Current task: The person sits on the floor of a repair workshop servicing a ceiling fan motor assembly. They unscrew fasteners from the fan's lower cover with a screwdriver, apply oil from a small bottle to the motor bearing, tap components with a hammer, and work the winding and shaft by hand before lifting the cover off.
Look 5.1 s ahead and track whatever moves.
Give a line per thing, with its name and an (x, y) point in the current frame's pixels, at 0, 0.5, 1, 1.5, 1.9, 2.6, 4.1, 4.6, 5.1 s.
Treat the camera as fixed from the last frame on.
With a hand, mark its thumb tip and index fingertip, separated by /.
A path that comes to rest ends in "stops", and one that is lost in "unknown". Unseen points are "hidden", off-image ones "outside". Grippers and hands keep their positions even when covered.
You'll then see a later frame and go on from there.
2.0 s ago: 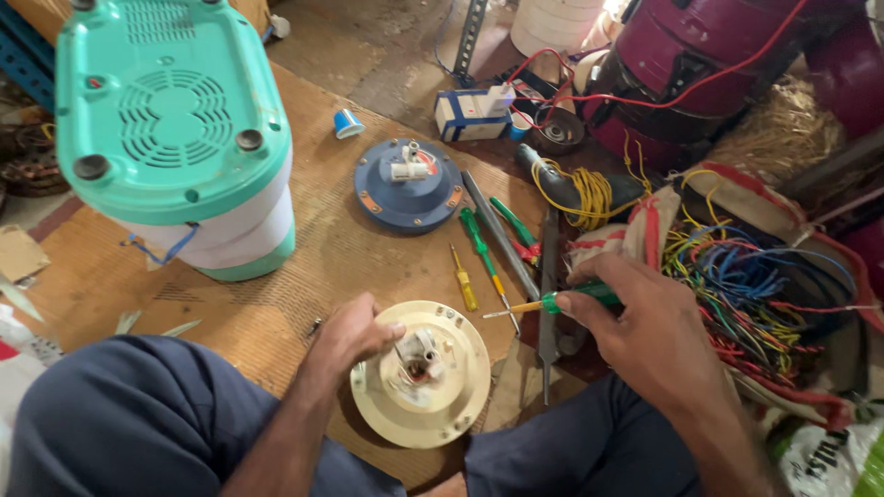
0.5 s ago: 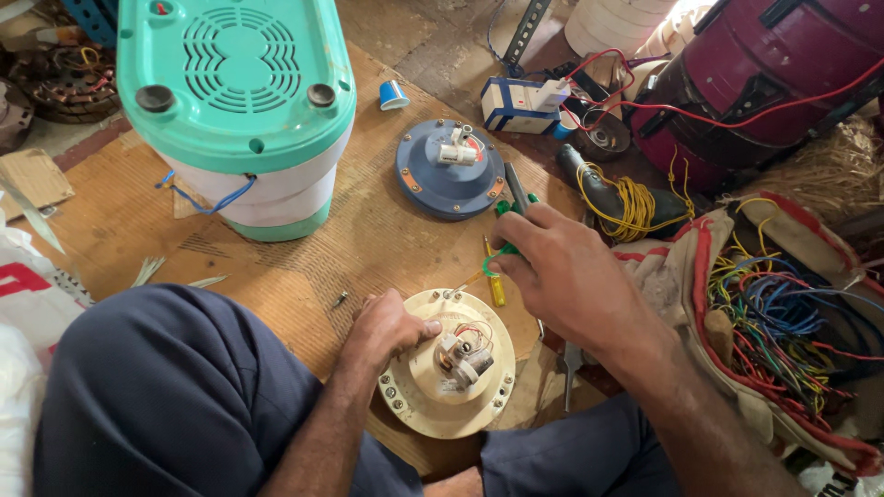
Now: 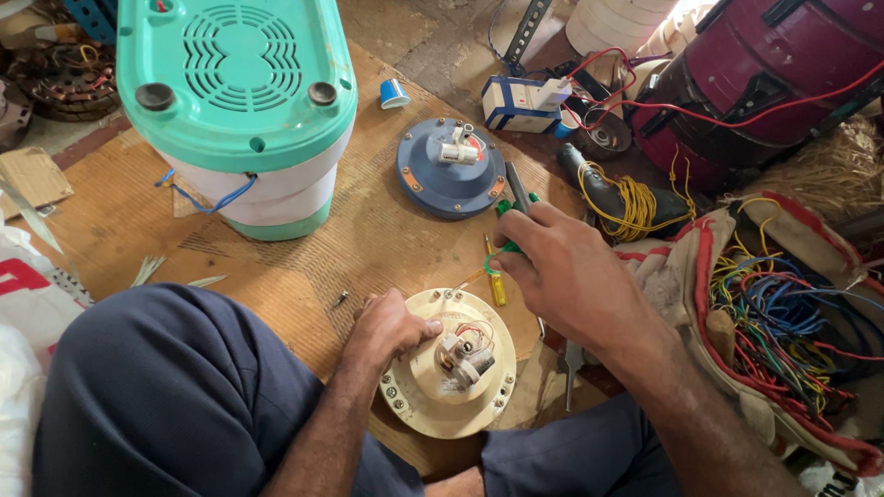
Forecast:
cream ceiling fan motor: (446, 363) (447, 363) (452, 364) (453, 365) (455, 365) (460, 367) (432, 374) (442, 373) (443, 373)
green-handled screwdriver with yellow sleeve: (493, 265) (496, 257) (477, 265) (478, 263) (479, 261) (423, 259) (421, 228) stops
small metal screw: (340, 298) (340, 298) (340, 298) (340, 298) (340, 298) (340, 298) (515, 328) (485, 316) (466, 310)
left hand: (439, 326)/(408, 315) (440, 330)/(402, 312) (440, 331)/(396, 316) (440, 333)/(395, 317) (442, 332)/(396, 316) (436, 339)/(397, 325) (418, 330)/(404, 323) (423, 321)/(403, 324) (425, 323)/(404, 325)
right hand: (493, 262)/(503, 239) (480, 274)/(496, 237) (469, 254)/(490, 235) (468, 253)/(482, 231) (459, 270)/(472, 238) (422, 273)/(413, 253) (528, 335)/(518, 328) (501, 319)/(493, 306) (474, 313)/(474, 301)

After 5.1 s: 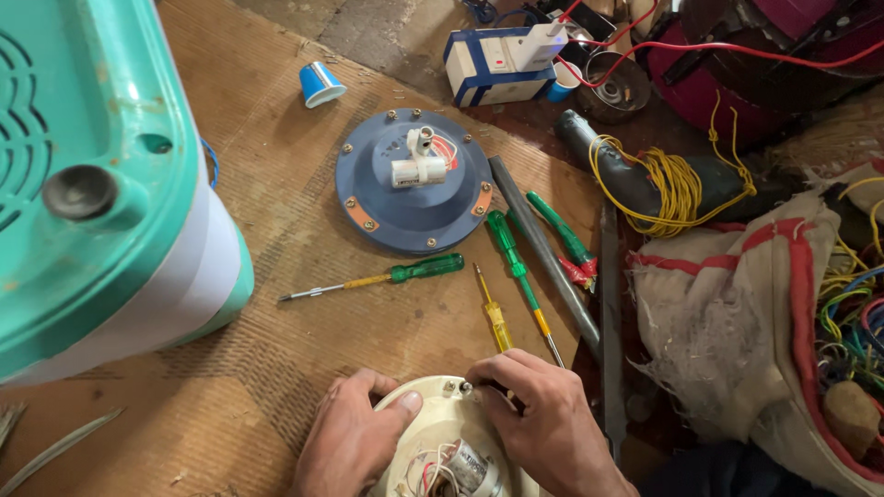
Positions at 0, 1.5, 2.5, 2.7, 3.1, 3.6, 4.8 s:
green-handled screwdriver with yellow sleeve: (387, 276) (387, 276) (387, 276) (387, 276) (387, 276) (387, 276) (570, 434)
left hand: (416, 396)/(391, 394) (425, 379)/(400, 378) (420, 379)/(396, 371) (427, 376)/(395, 373) (426, 376)/(401, 380) (427, 375)/(402, 377) (424, 366)/(397, 367)
right hand: (478, 394)/(475, 376) (472, 380)/(480, 373) (477, 379)/(481, 372) (471, 383)/(480, 375) (465, 381)/(476, 374) (472, 328)/(469, 317) (607, 423)/(605, 370)

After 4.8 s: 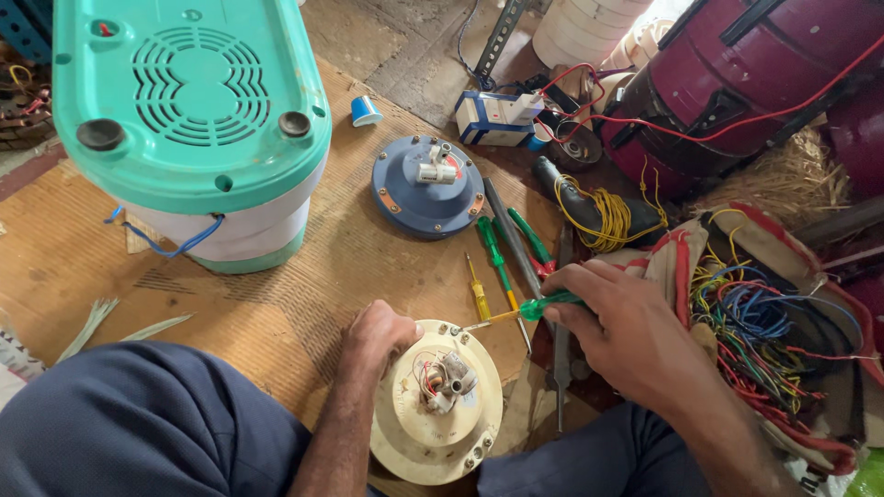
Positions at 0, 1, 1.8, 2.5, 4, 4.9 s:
green-handled screwdriver with yellow sleeve: (526, 311) (512, 307) (501, 308) (500, 300) (495, 290) (495, 280)
left hand: (417, 331)/(394, 335) (416, 331)/(396, 329) (418, 331)/(398, 325) (418, 328)/(398, 328) (417, 390)/(376, 329) (409, 393)/(358, 345)
right hand: (549, 312)/(550, 285) (539, 312)/(526, 287) (505, 288)/(533, 281) (495, 323)/(500, 276) (492, 312)/(503, 283) (506, 294)/(498, 265)

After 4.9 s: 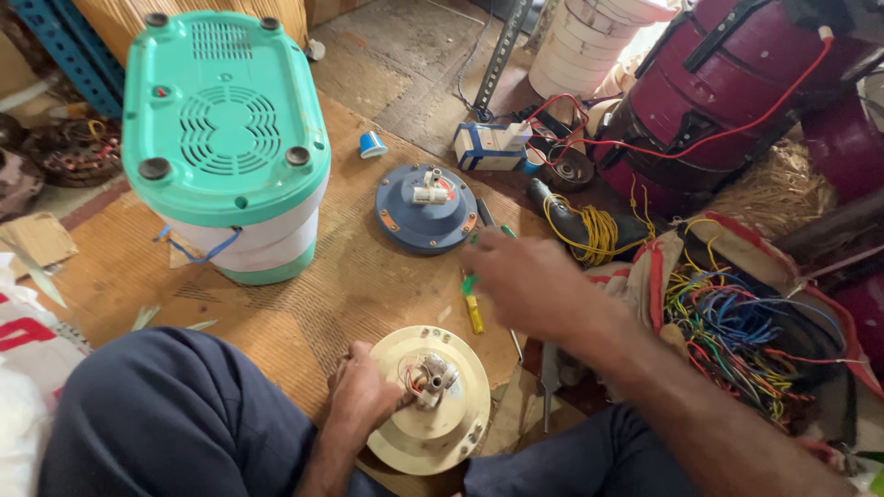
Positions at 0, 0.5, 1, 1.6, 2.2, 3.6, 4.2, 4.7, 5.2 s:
green-handled screwdriver with yellow sleeve: (470, 283) (558, 340) (524, 341) (505, 329) (494, 331) (486, 320) (508, 282) (550, 348) (519, 337)
left hand: (407, 397)/(362, 353) (425, 337)/(405, 331) (423, 361)/(392, 354) (432, 361)/(396, 353) (434, 362)/(400, 352) (435, 358)/(401, 352) (404, 385)/(375, 391) (431, 365)/(414, 353) (436, 374)/(423, 358)
right hand: (479, 295)/(472, 269) (573, 347)/(575, 321) (539, 351)/(534, 318) (518, 338)/(512, 301) (500, 318)/(522, 310) (499, 325)/(484, 301) (523, 288)/(536, 278) (558, 355)/(556, 332) (531, 344)/(528, 322)

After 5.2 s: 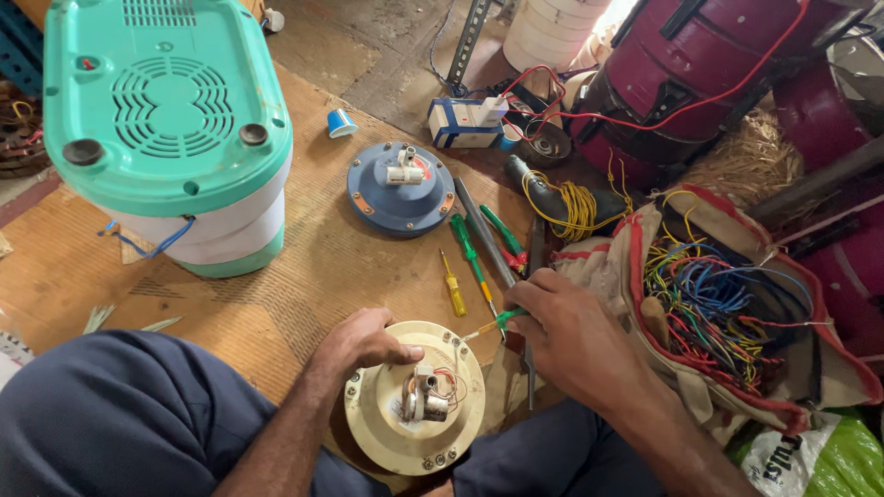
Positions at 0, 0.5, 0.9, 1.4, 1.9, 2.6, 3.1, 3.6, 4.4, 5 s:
green-handled screwdriver with yellow sleeve: (503, 319) (494, 325) (488, 320) (482, 316) (480, 315) (481, 313) (478, 318) (545, 296) (504, 335) (496, 335)
left hand: (419, 359)/(405, 343) (418, 357)/(389, 346) (421, 355)/(386, 346) (420, 357)/(388, 344) (417, 357)/(384, 347) (423, 359)/(390, 344) (427, 355)/(400, 340) (379, 333)/(352, 335) (417, 363)/(391, 341) (418, 361)/(392, 349)
right hand: (515, 324)/(511, 303) (499, 315)/(513, 312) (490, 315)/(511, 302) (493, 331)/(484, 297) (496, 335)/(484, 300) (492, 322)/(509, 311) (488, 323)/(509, 310) (559, 311)/(562, 286) (517, 354)/(508, 327) (500, 322)/(510, 325)

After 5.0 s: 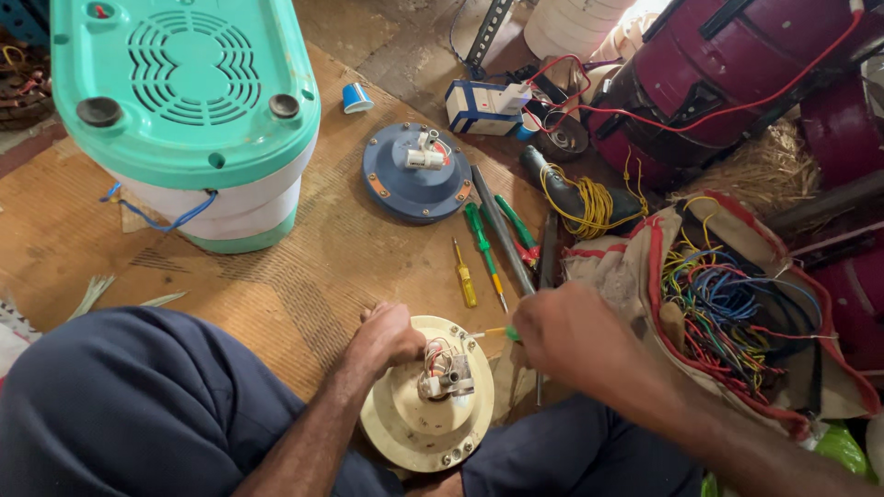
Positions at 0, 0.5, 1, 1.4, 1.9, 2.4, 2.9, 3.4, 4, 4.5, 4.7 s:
cream ceiling fan motor: (427, 393) (428, 393) (432, 393) (422, 388) (417, 391) (421, 394) (426, 395) (433, 398) (413, 400) stops
green-handled screwdriver with yellow sleeve: (512, 331) (512, 321) (513, 325) (551, 273) (542, 341) (529, 343) (502, 337) (524, 337) (570, 313) (549, 392) (538, 378)
left hand: (425, 351)/(397, 337) (427, 349)/(398, 338) (430, 347)/(404, 335) (405, 358)/(378, 342) (429, 342)/(404, 315) (435, 348)/(405, 330) (442, 345)/(403, 333) (448, 345)/(411, 331) (399, 353)/(362, 334) (426, 349)/(395, 324) (432, 350)/(395, 324)
right hand: (518, 319)/(527, 322) (520, 332)/(541, 317) (517, 336)/(504, 316) (557, 299)/(554, 260) (547, 360)/(534, 326) (536, 362)/(521, 328) (542, 369)/(512, 333) (581, 368)/(533, 332) (574, 335)/(562, 301) (566, 412)/(539, 377) (561, 397)/(533, 364)

